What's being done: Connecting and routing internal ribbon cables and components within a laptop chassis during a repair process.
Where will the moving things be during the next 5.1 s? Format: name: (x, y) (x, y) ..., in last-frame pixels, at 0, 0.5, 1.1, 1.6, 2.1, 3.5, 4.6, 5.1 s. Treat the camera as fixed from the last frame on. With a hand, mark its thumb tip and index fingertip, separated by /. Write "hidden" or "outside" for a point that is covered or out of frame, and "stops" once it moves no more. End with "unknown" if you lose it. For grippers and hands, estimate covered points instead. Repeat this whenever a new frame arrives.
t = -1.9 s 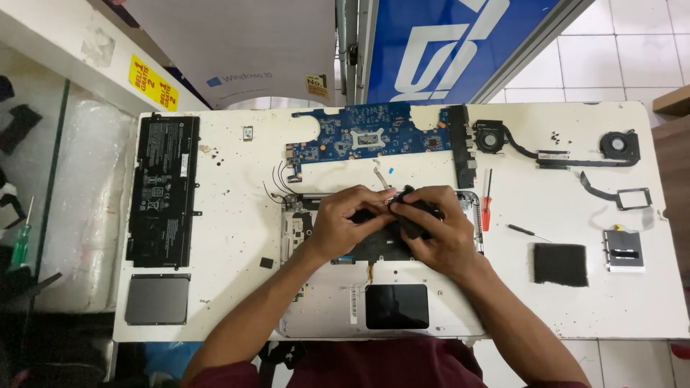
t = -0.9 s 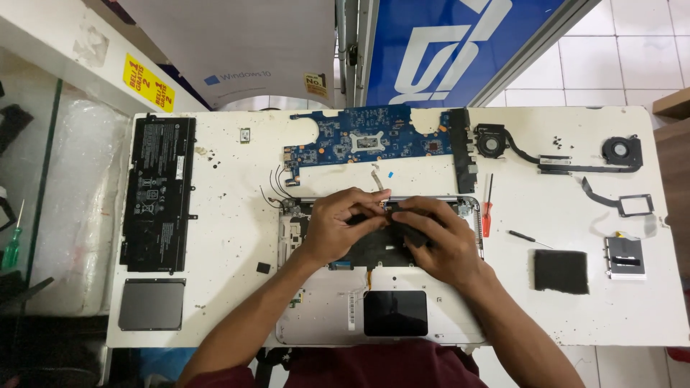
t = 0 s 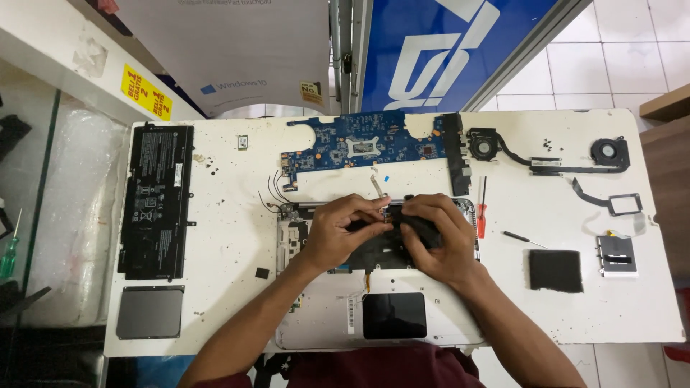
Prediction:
black foam sponge: (418, 225) (418, 228) (416, 227) (419, 218) (417, 228) (413, 225) (402, 229) (411, 221)
left hand: (387, 227)/(383, 206) (394, 235)/(392, 213) (394, 236)/(393, 214) (393, 237)/(391, 210) (393, 237)/(393, 207) (392, 233)/(392, 205) (393, 230)/(383, 220) (393, 229)/(379, 220)
right hand: (404, 221)/(404, 213) (396, 218)/(399, 212) (401, 221)/(404, 215) (399, 205)/(404, 201) (396, 221)/(400, 217) (395, 221)/(395, 216) (407, 222)/(390, 221) (418, 208)/(404, 208)

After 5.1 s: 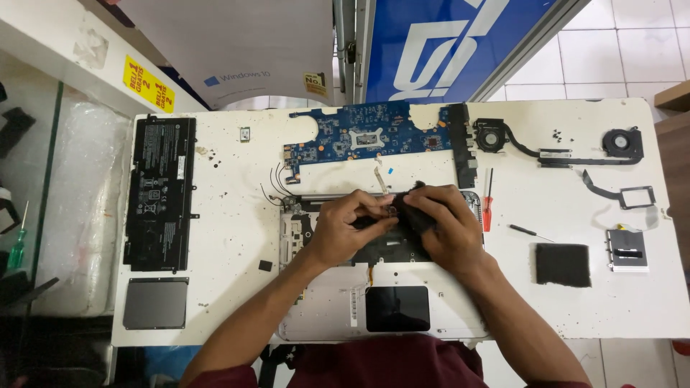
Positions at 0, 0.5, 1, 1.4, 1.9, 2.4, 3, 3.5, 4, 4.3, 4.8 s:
right hand: (422, 201)/(408, 200) (406, 215)/(402, 211) (400, 218)/(397, 212) (411, 206)/(406, 202) (399, 219)/(394, 216) (412, 209)/(409, 205) (406, 214)/(407, 212) (400, 219)/(394, 216) (417, 204)/(411, 200) (414, 201)/(409, 199) (404, 217)/(395, 214)

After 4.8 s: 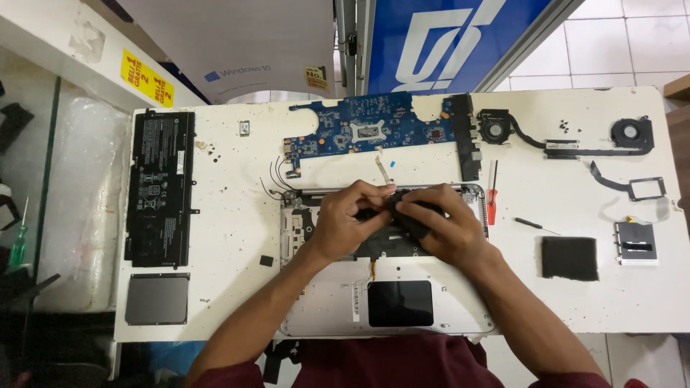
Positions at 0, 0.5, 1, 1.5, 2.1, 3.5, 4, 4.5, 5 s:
small circuit board with ribbon cable: (389, 197) (391, 198) (391, 193) (394, 196) (386, 200) (387, 192) (386, 194) (392, 213) (393, 209)
black foam sponge: (411, 217) (420, 208) (411, 215) (424, 204) (419, 212) (418, 213) (413, 213) (425, 212) (427, 200)
left hand: (396, 211)/(386, 201) (396, 209)/(385, 199) (395, 214)/(392, 194) (397, 210)/(396, 187) (396, 215)/(396, 190) (384, 199)/(383, 189) (383, 194)/(380, 187) (391, 210)/(391, 199) (393, 215)/(394, 194)
right hand: (407, 210)/(398, 208) (413, 201)/(411, 196) (406, 210)/(397, 209) (425, 194)/(412, 193) (408, 205)/(400, 197) (410, 207)/(402, 200) (406, 208)/(397, 201) (403, 213)/(405, 202) (406, 211)/(406, 199)

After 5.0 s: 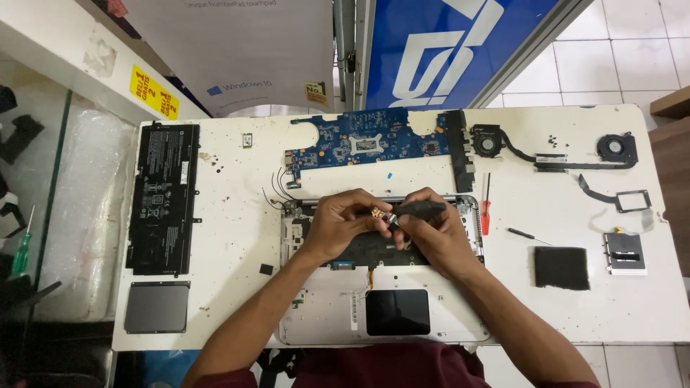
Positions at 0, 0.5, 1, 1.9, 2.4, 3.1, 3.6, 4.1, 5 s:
black foam sponge: (420, 210) (416, 210) (418, 222) (417, 231) (416, 230) (420, 235) (412, 237) (424, 231) (425, 224)
left hand: (388, 225)/(389, 205) (384, 216)/(387, 205) (376, 211)/(383, 204) (379, 216)/(385, 209) (379, 217)/(385, 209) (381, 219)/(386, 213) (386, 224)/(391, 216) stops
right hand: (400, 221)/(401, 209) (400, 217)/(392, 211) (400, 221)/(402, 212) (404, 223)/(399, 217) (402, 225)/(399, 218) (409, 220)/(404, 221) (402, 226)/(397, 227) (410, 223)/(408, 221) (406, 218)/(408, 212)

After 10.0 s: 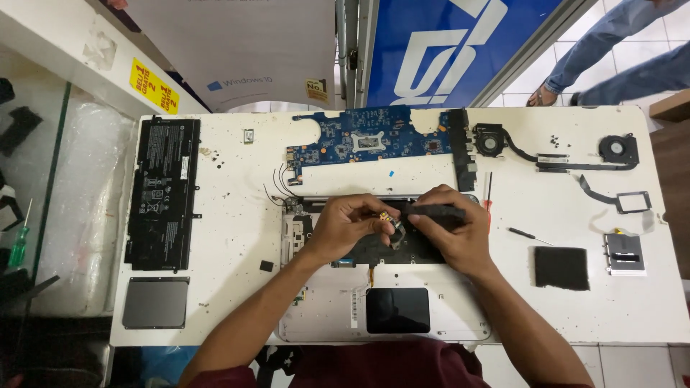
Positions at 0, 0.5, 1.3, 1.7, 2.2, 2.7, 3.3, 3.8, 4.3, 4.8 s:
right hand: (413, 216)/(418, 207) (397, 224)/(404, 215) (410, 209)/(422, 207) (408, 218)/(419, 216) (398, 222)/(409, 216) (409, 214)/(418, 213) (401, 217)/(412, 214) (410, 212)/(420, 209) (406, 211)/(415, 210) (402, 221)/(411, 220)

